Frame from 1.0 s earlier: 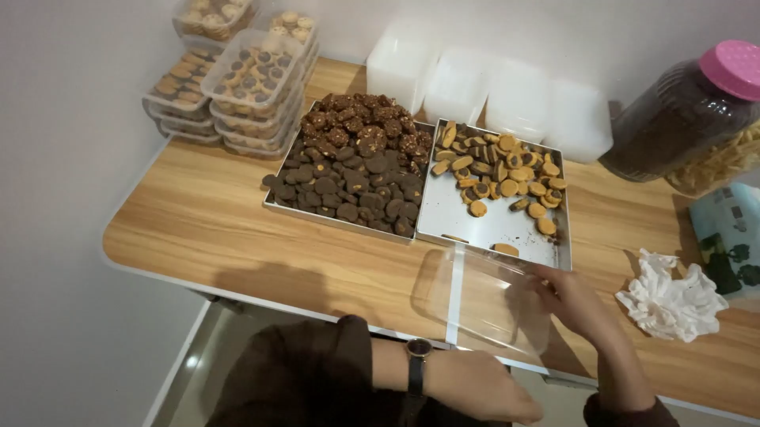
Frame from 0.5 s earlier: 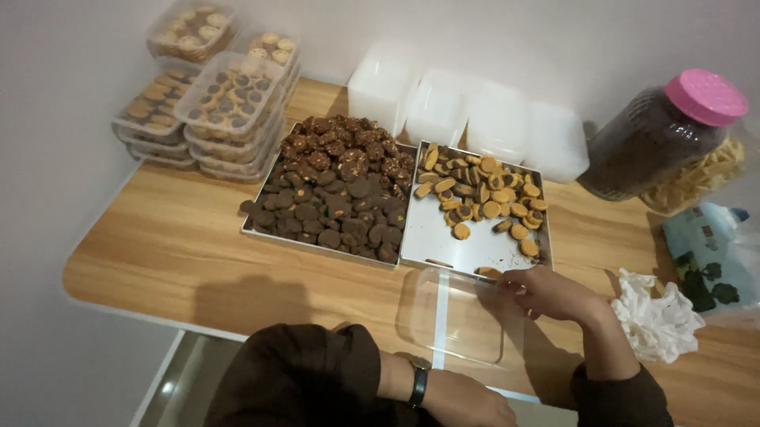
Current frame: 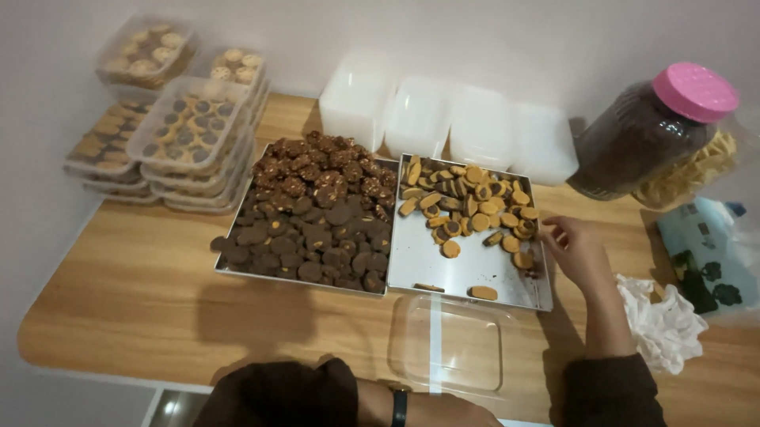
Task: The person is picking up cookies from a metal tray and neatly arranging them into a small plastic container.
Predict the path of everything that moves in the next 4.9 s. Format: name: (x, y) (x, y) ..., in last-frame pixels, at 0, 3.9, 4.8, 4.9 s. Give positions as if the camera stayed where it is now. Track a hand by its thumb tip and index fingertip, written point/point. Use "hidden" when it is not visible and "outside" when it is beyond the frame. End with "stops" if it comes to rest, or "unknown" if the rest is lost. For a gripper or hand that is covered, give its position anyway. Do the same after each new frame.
left hand: outside outside (492, 422)/(500, 396) outside
right hand: (543, 234)/(545, 222) (444, 314)/(433, 301) (523, 245)/(520, 238) (520, 246)/(519, 238)

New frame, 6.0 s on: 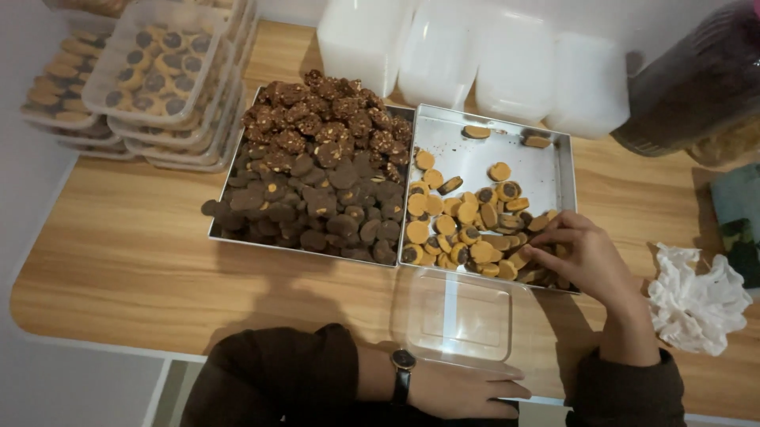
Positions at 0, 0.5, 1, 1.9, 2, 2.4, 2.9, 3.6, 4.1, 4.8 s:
oblong chocolate-edged golden cookie: (520, 257) (526, 255) (437, 298) (426, 300) (424, 299) (422, 299) (419, 294) (418, 293) (419, 294) (437, 295)
right hand: (528, 253)/(532, 245) (530, 255)/(530, 246) (440, 312)/(434, 298) (427, 323)/(427, 293) (426, 321)/(426, 292) (432, 321)/(441, 313) (426, 318)/(425, 304) (429, 316)/(422, 293) (430, 315)/(422, 295) (451, 299)/(446, 280)

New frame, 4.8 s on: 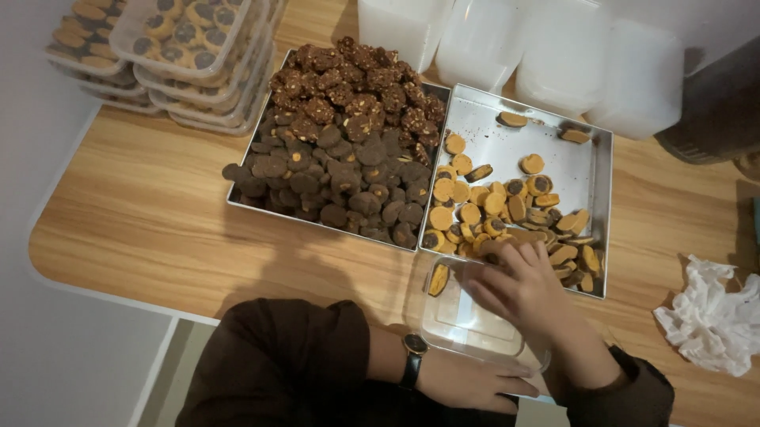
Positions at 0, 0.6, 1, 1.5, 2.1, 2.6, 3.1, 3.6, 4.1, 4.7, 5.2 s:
oblong chocolate-edged golden cookie: hidden hidden hidden hidden hidden hidden hidden (543, 219) (547, 217) (489, 282) (476, 289)
right hand: (469, 289)/(466, 269) (489, 287)/(481, 272) (584, 217)/(584, 213) (528, 242)/(534, 228) (532, 242)/(529, 228) (532, 245)/(533, 228) (563, 220)/(570, 215) (544, 231)/(553, 209) (549, 229)/(564, 214) (492, 298)/(489, 275) (475, 313)/(474, 293)

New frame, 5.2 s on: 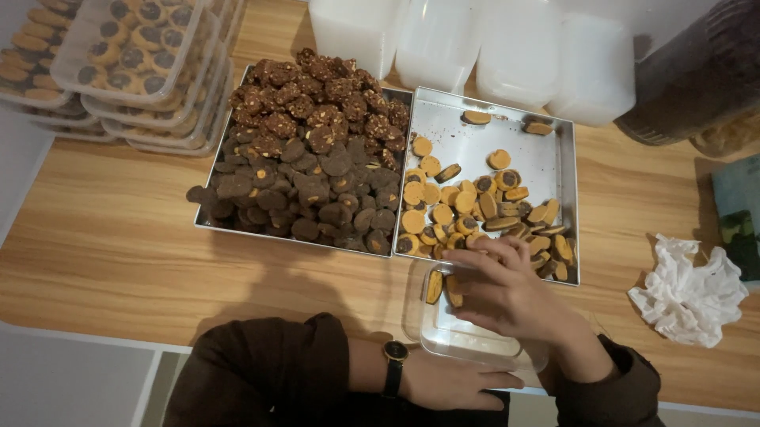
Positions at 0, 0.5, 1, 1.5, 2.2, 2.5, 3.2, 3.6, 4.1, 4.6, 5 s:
right hand: (455, 316)/(452, 295) (460, 309)/(456, 288) (455, 308)/(455, 284) (453, 310)/(451, 282) (453, 314)/(449, 291) (457, 307)/(448, 287) (485, 286)/(478, 267) (539, 217)/(539, 201) (487, 224)/(504, 209) (505, 211)/(505, 198) (503, 211)/(505, 196)

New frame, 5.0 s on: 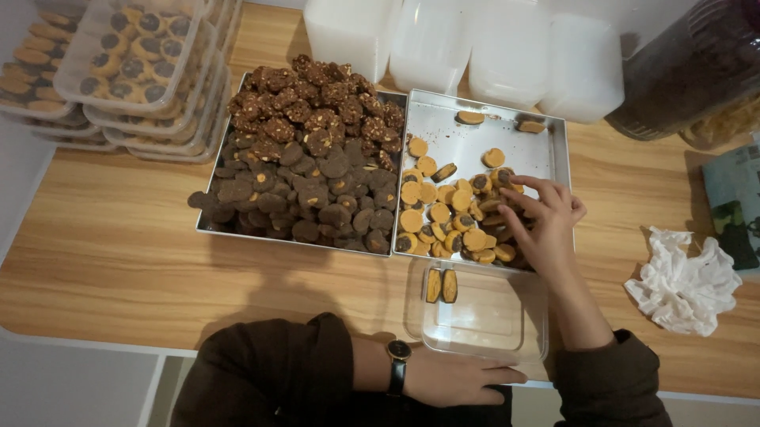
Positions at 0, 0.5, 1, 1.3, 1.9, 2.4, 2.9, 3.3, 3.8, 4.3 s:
oblong chocolate-edged golden cookie: (492, 205) (501, 206) (485, 272) (470, 282) (469, 288) stops
right hand: (499, 206)/(500, 191) (497, 213)/(506, 201) (495, 284)/(497, 270) (480, 297)/(476, 282) (476, 304)/(467, 293) (473, 302)/(460, 278) (471, 300)/(463, 280) (470, 301)/(462, 280) (463, 306)/(445, 277) (465, 303)/(458, 276)

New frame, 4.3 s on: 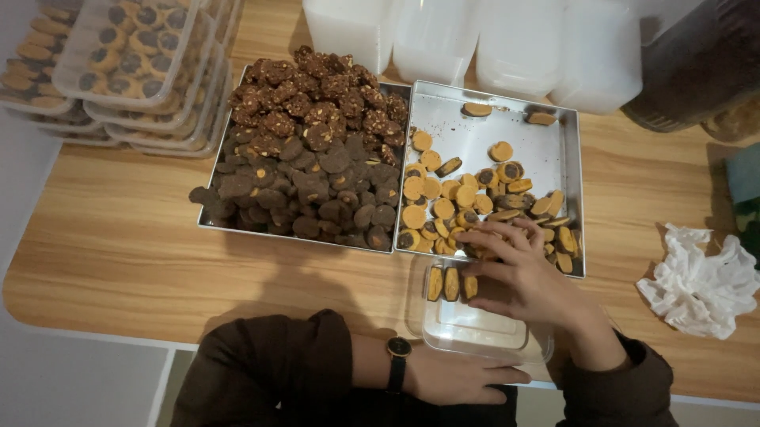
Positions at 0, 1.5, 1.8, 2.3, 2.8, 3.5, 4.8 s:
right hand: (467, 303)/(460, 275) (466, 304)/(452, 280) (527, 232)/(528, 206) (540, 214)/(538, 202) (554, 207)/(555, 201) (541, 212)/(547, 201) (544, 216)/(554, 204)

